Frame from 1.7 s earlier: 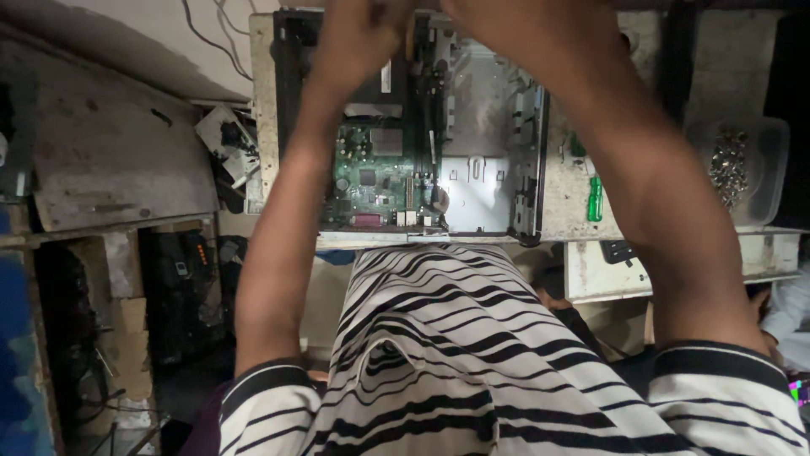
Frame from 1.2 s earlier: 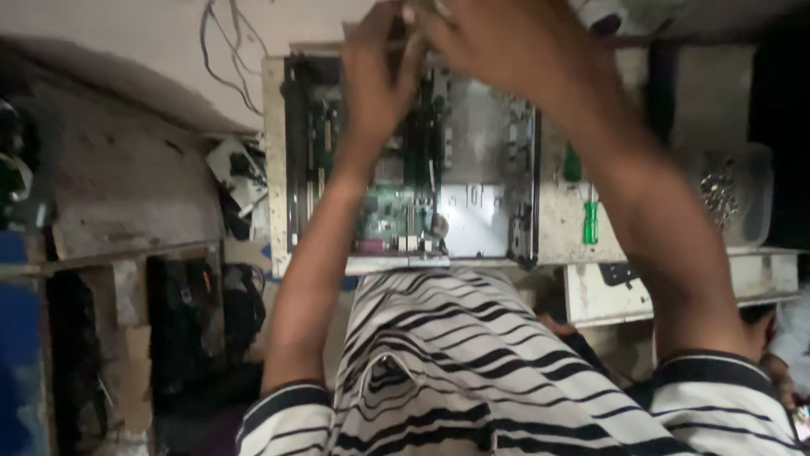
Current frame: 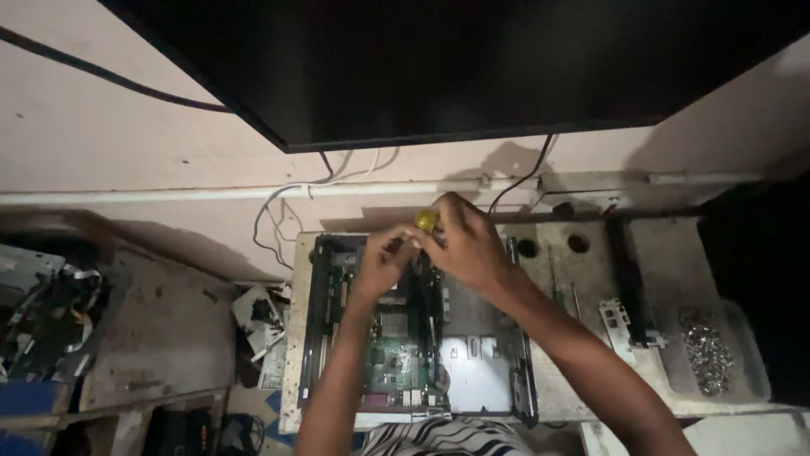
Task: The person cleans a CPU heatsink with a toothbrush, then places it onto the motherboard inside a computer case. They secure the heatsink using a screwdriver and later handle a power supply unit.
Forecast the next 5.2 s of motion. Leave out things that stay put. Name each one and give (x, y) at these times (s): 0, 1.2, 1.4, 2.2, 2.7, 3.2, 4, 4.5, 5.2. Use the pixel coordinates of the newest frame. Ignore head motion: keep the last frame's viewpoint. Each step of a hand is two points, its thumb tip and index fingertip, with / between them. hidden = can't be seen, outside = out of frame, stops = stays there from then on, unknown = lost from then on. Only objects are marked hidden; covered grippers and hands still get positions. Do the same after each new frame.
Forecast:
yellow screwdriver: (423, 229) (411, 222) (407, 227) (409, 223) (411, 220) (404, 225) (411, 231) (403, 218) (405, 217)
left hand: (420, 241)/(423, 234) (414, 235)/(407, 229) (413, 235)/(408, 223) (408, 234)/(408, 222) (412, 235)/(408, 222) (412, 232)/(399, 220) (417, 235)/(403, 220) (404, 224)/(410, 223) (404, 231)/(406, 223)
right hand: (415, 231)/(429, 212) (407, 230)/(415, 205) (411, 229)/(400, 205) (408, 228)/(401, 204) (407, 225)/(410, 198) (405, 220)/(391, 200) (423, 229)/(399, 205) (402, 223)/(405, 198) (396, 225)/(411, 200)

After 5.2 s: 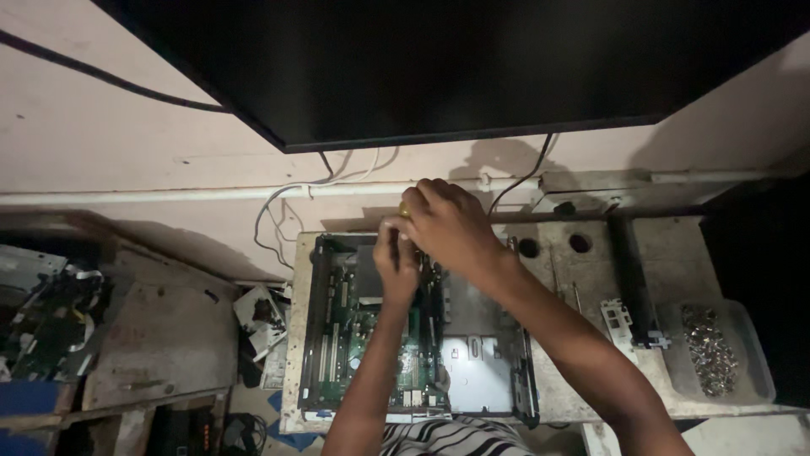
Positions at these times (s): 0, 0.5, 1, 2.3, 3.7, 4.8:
yellow screwdriver: (405, 217) (405, 239) (406, 231) (404, 217) (413, 213) (417, 213)
left hand: (404, 230)/(407, 222) (413, 239)/(397, 228) (405, 236)/(408, 225) (406, 230)/(404, 219) (407, 222)/(406, 214) (420, 225)/(415, 209)
right hand: (396, 225)/(411, 200) (425, 237)/(402, 206) (414, 234)/(399, 203) (403, 220)/(421, 197) (403, 215)/(427, 194) (413, 214)/(411, 192)

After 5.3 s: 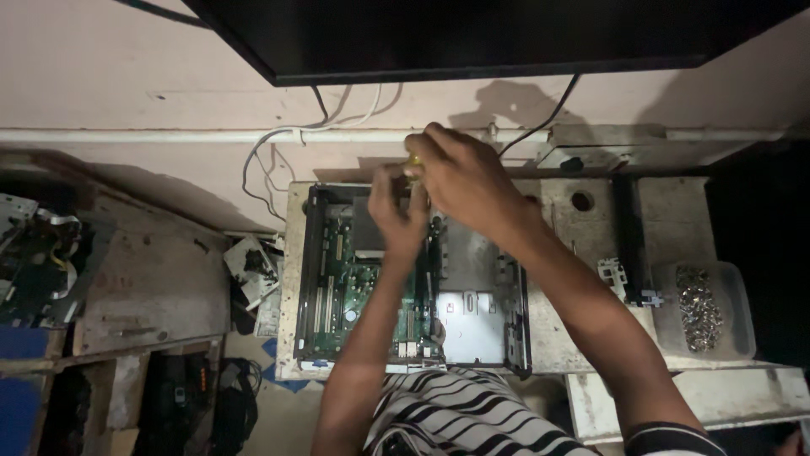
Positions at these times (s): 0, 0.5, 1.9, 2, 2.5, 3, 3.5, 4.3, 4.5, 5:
yellow screwdriver: (414, 171) (412, 167) (420, 173) (419, 173) (420, 164) (425, 163) (417, 161) (421, 152) (423, 146) (462, 153)
left hand: (417, 180)/(407, 170) (414, 174)/(402, 159) (422, 177)/(404, 167) (419, 179)/(406, 167) (419, 168)/(412, 156) (427, 166)/(413, 157) (419, 164)/(408, 159) (421, 166)/(414, 157) (417, 162)/(413, 155) (328, 222)/(315, 203)
right hand: (415, 172)/(412, 149) (412, 171)/(407, 145) (414, 175)/(417, 148) (413, 173)/(419, 148) (409, 164)/(417, 139) (433, 166)/(418, 137) (422, 165)/(416, 139) (416, 151)/(419, 130) (415, 150)/(420, 116) (502, 131)/(505, 119)

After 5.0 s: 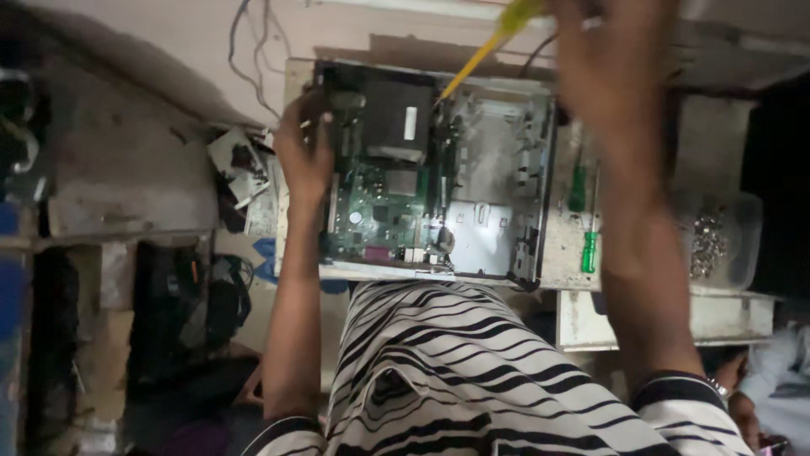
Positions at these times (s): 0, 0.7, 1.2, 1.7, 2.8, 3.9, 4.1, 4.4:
yellow screwdriver: (501, 35) (419, 40) (415, 45) (427, 50) (402, 14) (360, 26) (359, 25) (366, 16)
open computer case with motherboard: (430, 174) (450, 175) (455, 175) (454, 174) (442, 186) stops
left hand: (329, 113)/(315, 89) (363, 162)/(348, 132) (373, 168)/(352, 134) (373, 164)/(355, 131) (402, 39)/(397, 15) (370, 35)/(366, 26) (369, 37)/(366, 23) (376, 36)/(369, 20)
right hand: (557, 8)/outside (451, 17)/outside (435, 22)/outside (452, 26)/outside (395, 21)/outside (373, 33)/outside (360, 25)/outside (351, 9)/outside

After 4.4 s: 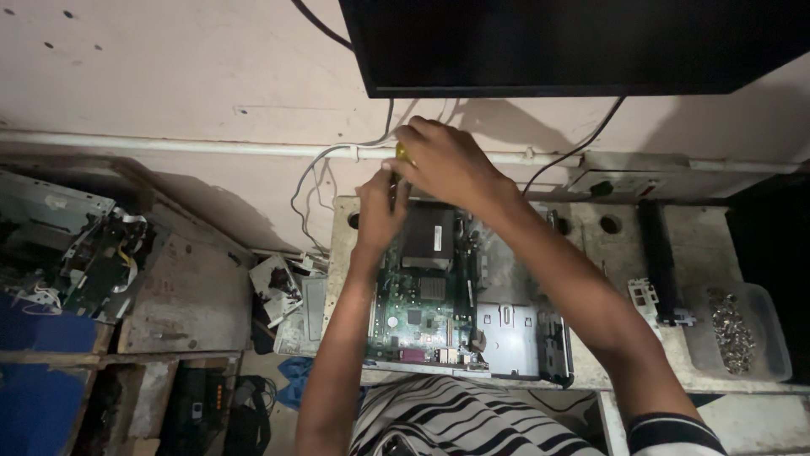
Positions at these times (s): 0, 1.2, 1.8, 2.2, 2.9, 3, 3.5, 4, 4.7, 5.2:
yellow screwdriver: (399, 165) (398, 167) (398, 174) (396, 167) (394, 167) (395, 171) (391, 167) (391, 176) (390, 178) (388, 167)
right hand: (390, 161)/(404, 143) (404, 166)/(408, 152) (409, 176)/(399, 145) (391, 171)/(399, 150) (396, 170)/(391, 145) (403, 171)/(390, 147) (381, 164)/(404, 145) (407, 179)/(389, 148) (407, 177)/(396, 150) (384, 157)/(408, 144)

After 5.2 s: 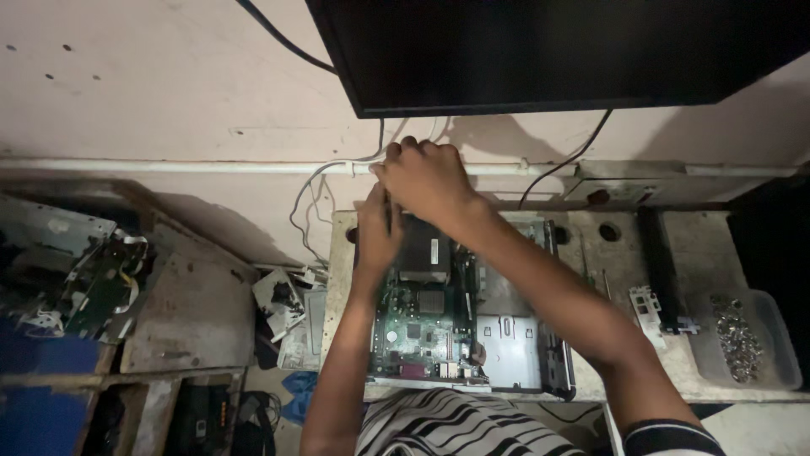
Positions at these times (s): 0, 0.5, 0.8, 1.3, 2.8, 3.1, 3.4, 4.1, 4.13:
right hand: (380, 172)/(404, 159) (383, 177)/(403, 157) (386, 187)/(386, 159) (372, 176)/(396, 160) (400, 193)/(388, 175) (405, 194)/(390, 171) (396, 195)/(386, 165) (383, 189)/(383, 169) (384, 189)/(383, 170)

